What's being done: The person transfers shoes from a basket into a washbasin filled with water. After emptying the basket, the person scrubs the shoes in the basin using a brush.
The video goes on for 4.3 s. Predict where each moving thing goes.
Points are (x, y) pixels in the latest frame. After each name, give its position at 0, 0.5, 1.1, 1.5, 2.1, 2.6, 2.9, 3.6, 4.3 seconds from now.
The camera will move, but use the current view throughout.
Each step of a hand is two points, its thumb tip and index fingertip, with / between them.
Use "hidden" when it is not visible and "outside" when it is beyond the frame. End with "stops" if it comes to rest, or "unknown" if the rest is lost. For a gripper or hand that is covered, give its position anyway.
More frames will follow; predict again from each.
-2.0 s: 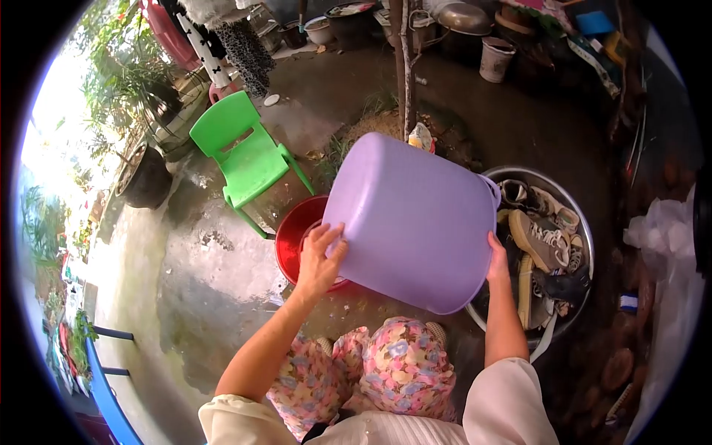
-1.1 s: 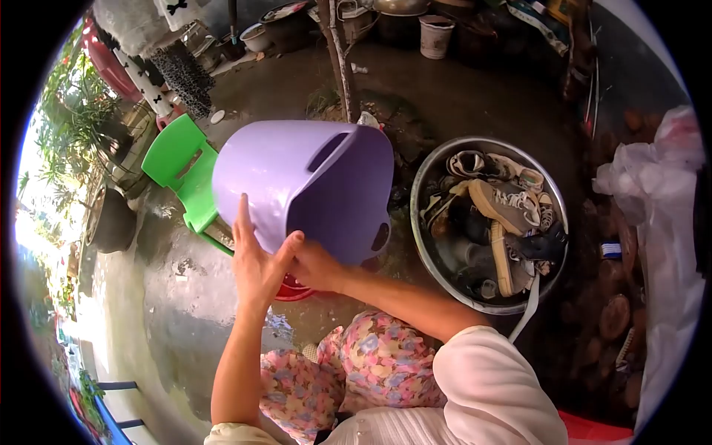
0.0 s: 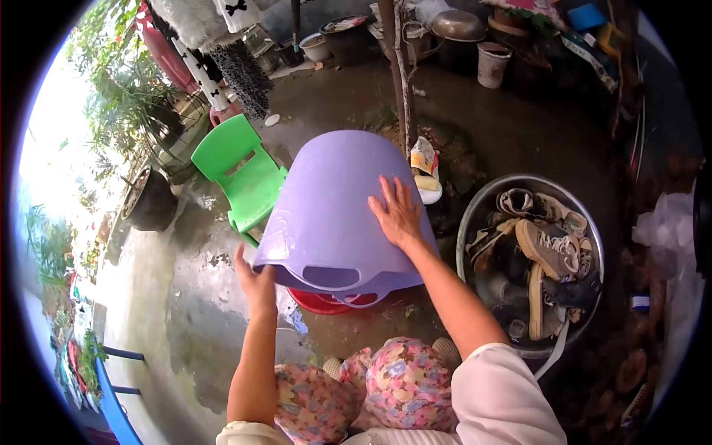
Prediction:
purple plastic tub with handles: (343, 217) (367, 213) (388, 225) (402, 234) (413, 229) (400, 243) (406, 250) (398, 249) (363, 213)
left hand: (265, 267)/(256, 246) (313, 257)/(302, 255) (344, 284)/(343, 275) (360, 281)/(352, 278) (352, 298)/(354, 287) (364, 309)/(362, 298) (340, 292)/(337, 287) (351, 293)/(353, 291) (357, 314)/(365, 309)
right hand: (369, 202)/(385, 178) (464, 272)/(471, 263) (383, 208)/(382, 188) (482, 261)/(477, 257) (445, 223)/(435, 212) (478, 250)/(465, 251) (483, 286)/(471, 294) (452, 214)/(450, 212) (444, 262)/(419, 269)

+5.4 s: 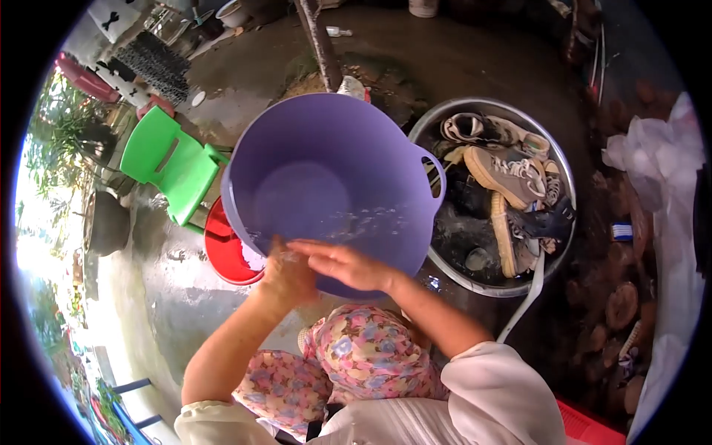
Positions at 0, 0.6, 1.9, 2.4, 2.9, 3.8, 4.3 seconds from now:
purple plastic tub with handles: (329, 195) (332, 203) (328, 201) (299, 206) (197, 243) (253, 219) (238, 187)
left hand: (305, 282)/(304, 270) (297, 298)/(293, 300) (298, 290)/(295, 289) (261, 305)/(242, 287) (161, 297)/(173, 288) (160, 288)/(146, 234) (183, 343)/(195, 329)
right hand: (324, 253)/(308, 243) (469, 220)/(464, 224) (423, 187)/(408, 183) (394, 190)/(399, 172) (269, 193)/(264, 162) (372, 219)/(365, 208) (358, 222)/(360, 215)

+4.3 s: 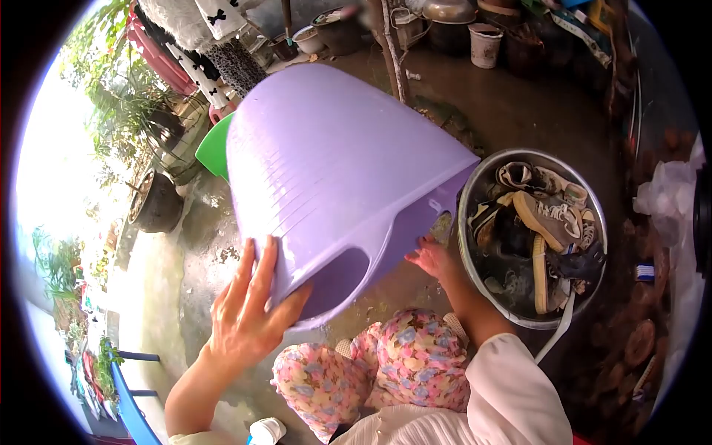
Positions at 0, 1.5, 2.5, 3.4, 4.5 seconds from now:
purple plastic tub with handles: (339, 189) (353, 216) (338, 207) (332, 212) (335, 189)
left hand: (280, 295)/(311, 276) (362, 240)/(359, 237) (336, 212)/(341, 203) (313, 220)/(315, 209) (404, 289)/(403, 272)
right hand: (421, 243)/(424, 238) (494, 238)/(486, 235) (409, 171)/(389, 169) (420, 225)/(424, 220) (388, 226)/(383, 222)

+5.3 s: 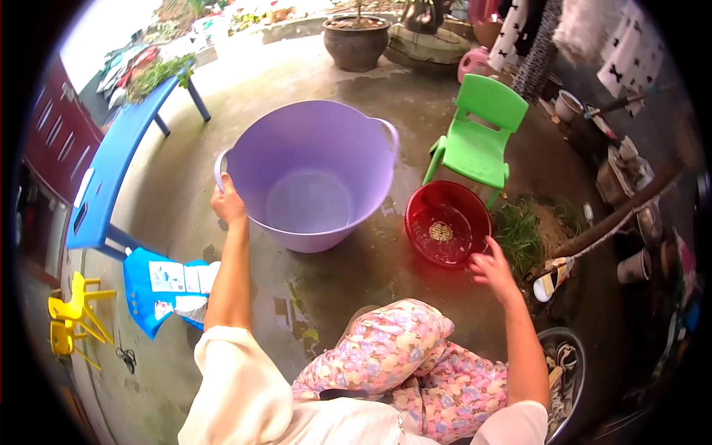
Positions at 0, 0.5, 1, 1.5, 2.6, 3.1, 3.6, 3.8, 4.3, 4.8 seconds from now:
purple plastic tub with handles: (309, 176) (295, 193) (304, 182) stops
red plastic basin: (447, 224) (447, 224) (447, 224) (447, 224) (450, 263) (444, 265) stops
black high-top canvas sneaker: (500, 401) (500, 401) (500, 401) (500, 401) (500, 401) (496, 399) (505, 395) (518, 398) (506, 395) (513, 398)
left hand: (225, 173)/(234, 189) (226, 213)/(232, 220) (313, 280)/(323, 285) (398, 288)/(397, 289) (431, 297)/(423, 283) (492, 401)/(504, 399) (513, 389)/(514, 388) (530, 382)/(531, 382) (515, 380)/(512, 380) (516, 392)/(517, 393)
right hand: (480, 257)/(490, 240) (534, 364)/(533, 361) (497, 427)/(498, 423) (466, 443)/(468, 440) (481, 435)/(483, 431) (485, 409)/(500, 406) (502, 418)/(498, 418) (501, 444)/(504, 443) outside outside

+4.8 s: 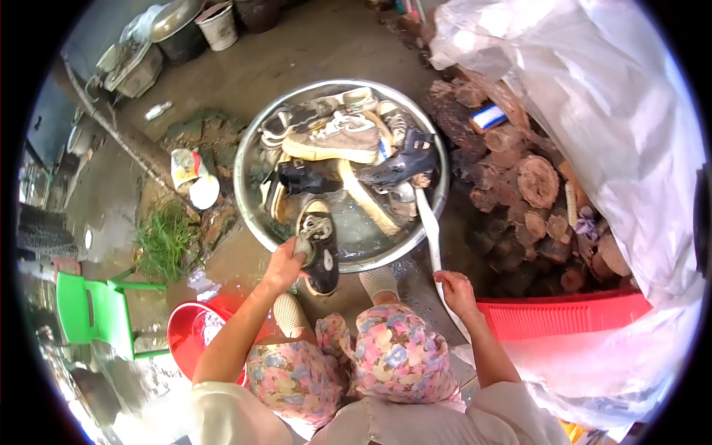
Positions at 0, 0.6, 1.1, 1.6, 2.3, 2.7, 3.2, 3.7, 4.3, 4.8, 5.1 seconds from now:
black high-top canvas sneaker: (317, 245) (313, 223) (280, 216) (264, 178) (268, 183) stops
black buckled ankle boot: (309, 176) (309, 176) (309, 176) (311, 205) (337, 209) (334, 210) (342, 231) (342, 231) (357, 198) stops
black buckled ankle boot: (400, 162) (400, 162) (400, 162) (400, 162) (391, 165) (381, 181) (317, 209) (309, 212) (329, 218) (331, 213) (325, 206)
white flat hose: (433, 236) (432, 234) (426, 214) stops
left hand: (302, 255)/(307, 245) (285, 232)/(288, 218) (259, 238)/(257, 226) (249, 198)/(240, 190) (357, 248)/(353, 221) (351, 247)/(352, 221) (303, 210)/(285, 196) (319, 226)/(294, 199) (336, 253)/(333, 216) (343, 245)/(335, 227) (335, 225)/(327, 205)
right hand: (443, 282)/(436, 276) (441, 289)/(438, 284) (325, 203)/(321, 174) (337, 225)/(330, 187) (401, 157)/(416, 133) (385, 136)/(395, 136) (329, 184)/(331, 183) (331, 203)/(328, 191) (359, 227)/(350, 216) (433, 151)/(432, 150) (487, 118)/(473, 124)

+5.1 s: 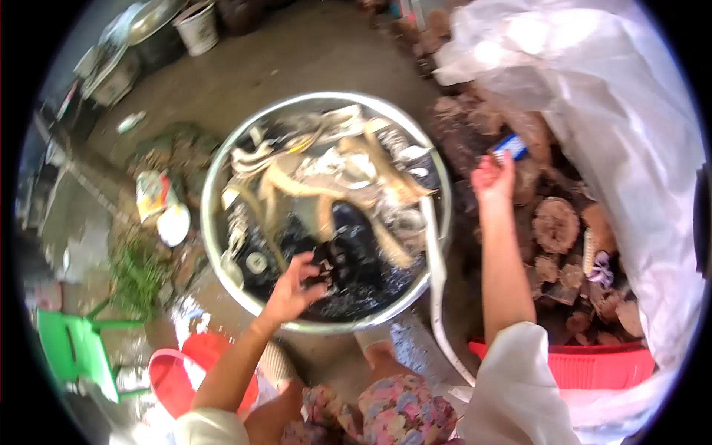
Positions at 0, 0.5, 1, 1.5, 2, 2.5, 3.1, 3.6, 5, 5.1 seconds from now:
black buckled ankle boot: (309, 265) (307, 274) (312, 265) (314, 262) (320, 264) (307, 262) (312, 261) (310, 238) (325, 271) (322, 269)
blue and white scrub brush: (507, 151) (276, 242) (319, 271) (314, 273) (312, 269) (277, 280) (259, 255) (268, 267) (305, 258) (291, 266)
left hand: (322, 287)/(311, 260) (286, 244)/(278, 225) (317, 280)/(304, 256) (317, 282)/(303, 260) (311, 280)/(300, 254) (276, 289)/(267, 268) (258, 261)/(249, 244) (264, 272)/(254, 257) (302, 271)/(295, 250) (292, 262)/(287, 252)
right hand: (507, 152)/(489, 158) (332, 269)/(328, 271) (331, 249)/(311, 251) (333, 261)/(324, 261) (331, 272)/(325, 274) (316, 260)/(314, 262) (324, 255)/(323, 258) (304, 256)/(305, 249) (330, 257)/(312, 261) (329, 260)/(315, 263)

